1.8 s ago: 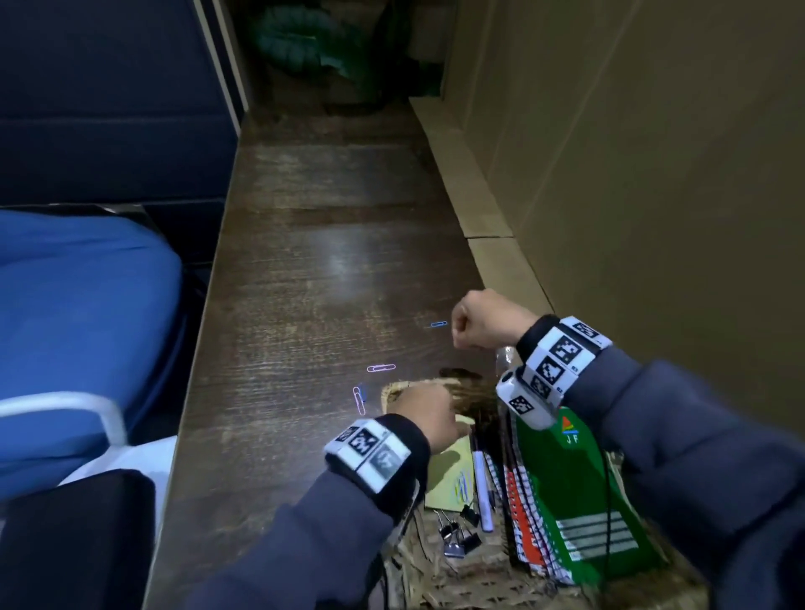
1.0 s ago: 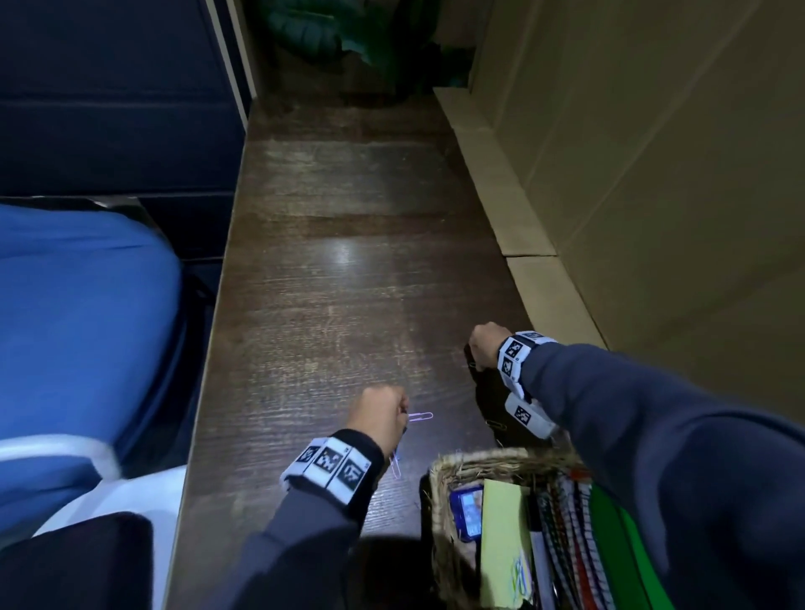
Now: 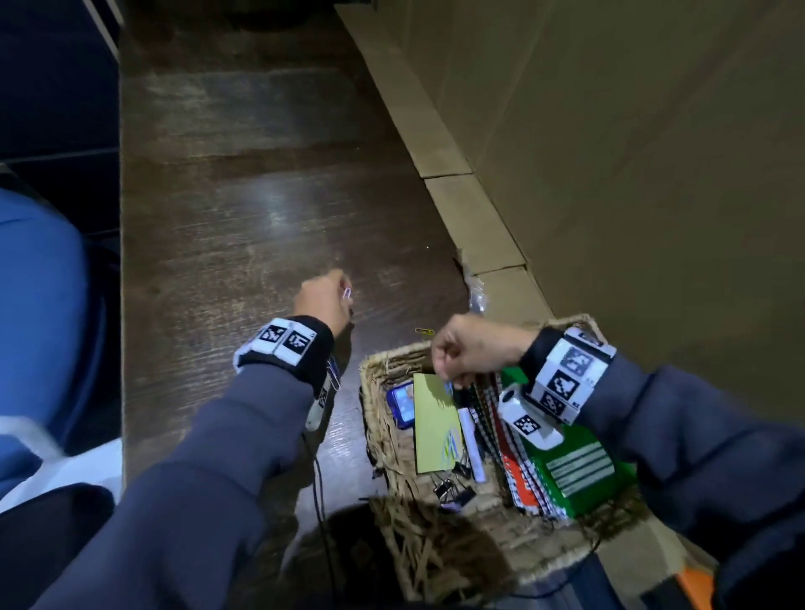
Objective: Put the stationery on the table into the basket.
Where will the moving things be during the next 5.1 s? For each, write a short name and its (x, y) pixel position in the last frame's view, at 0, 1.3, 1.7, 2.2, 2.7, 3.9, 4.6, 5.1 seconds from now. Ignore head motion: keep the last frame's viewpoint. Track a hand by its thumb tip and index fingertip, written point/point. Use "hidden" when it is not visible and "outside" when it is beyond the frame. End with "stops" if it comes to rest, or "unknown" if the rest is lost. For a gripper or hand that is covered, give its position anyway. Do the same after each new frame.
pink paper clip: (332, 377) (332, 377) (332, 377) (330, 373) (326, 366) (456, 405) hidden hidden
left hand: (348, 296)/(348, 290) (458, 396)/(444, 383) (313, 355)/(317, 363) (330, 366)/(314, 367) (321, 373)/(313, 380) (461, 415)/(446, 415) (434, 368)/(420, 381) (349, 365)/(332, 360)
right hand: (444, 374)/(444, 379) (477, 380)/(478, 378) (402, 258)/(393, 265) (429, 333)/(423, 319) (416, 313)/(420, 305) (466, 430)/(466, 418) (482, 355)/(485, 364) (386, 269)/(381, 272)

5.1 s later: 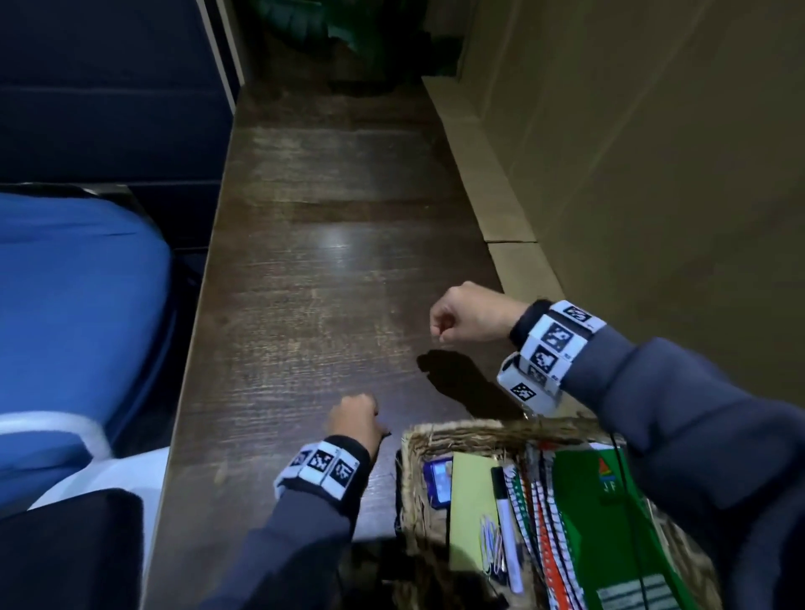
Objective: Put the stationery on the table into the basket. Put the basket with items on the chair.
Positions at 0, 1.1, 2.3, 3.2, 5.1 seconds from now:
woven wicker basket: (543, 526) (543, 526) (543, 526) (543, 526) (105, 560)
left hand: (389, 426)/(373, 417) (369, 369)/(369, 370) (497, 516)/(498, 524) (547, 558)/(523, 545) outside
right hand: (443, 337)/(437, 339) (442, 422)/(440, 420) (526, 493)/(517, 485) (596, 470)/(598, 481) (195, 474)/(199, 485)

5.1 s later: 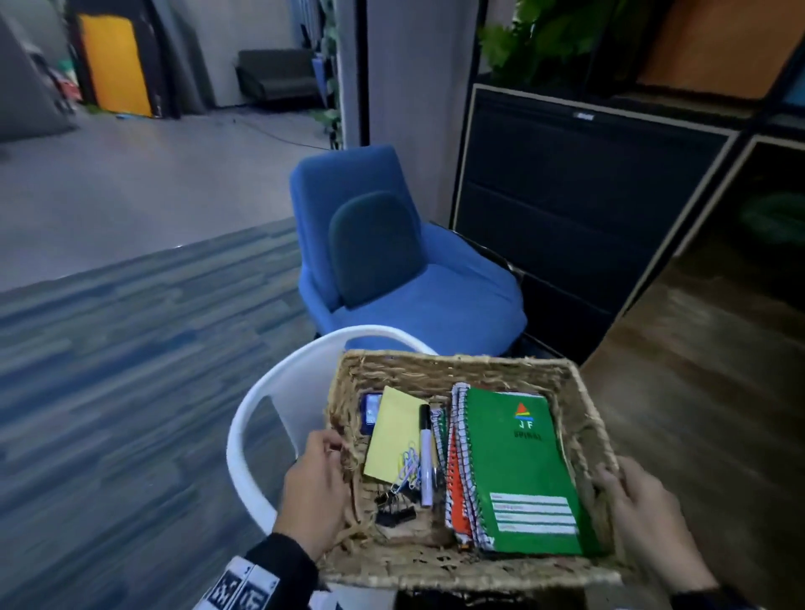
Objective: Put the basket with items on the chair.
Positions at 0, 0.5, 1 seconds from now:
woven wicker basket: (468, 468) (366, 427) (357, 459)
left hand: (335, 454)/(344, 447) (285, 450)/(288, 439) (300, 483)/(287, 479)
right hand: (595, 475)/(595, 485) (438, 374)/(435, 373) (413, 392)/(411, 395)

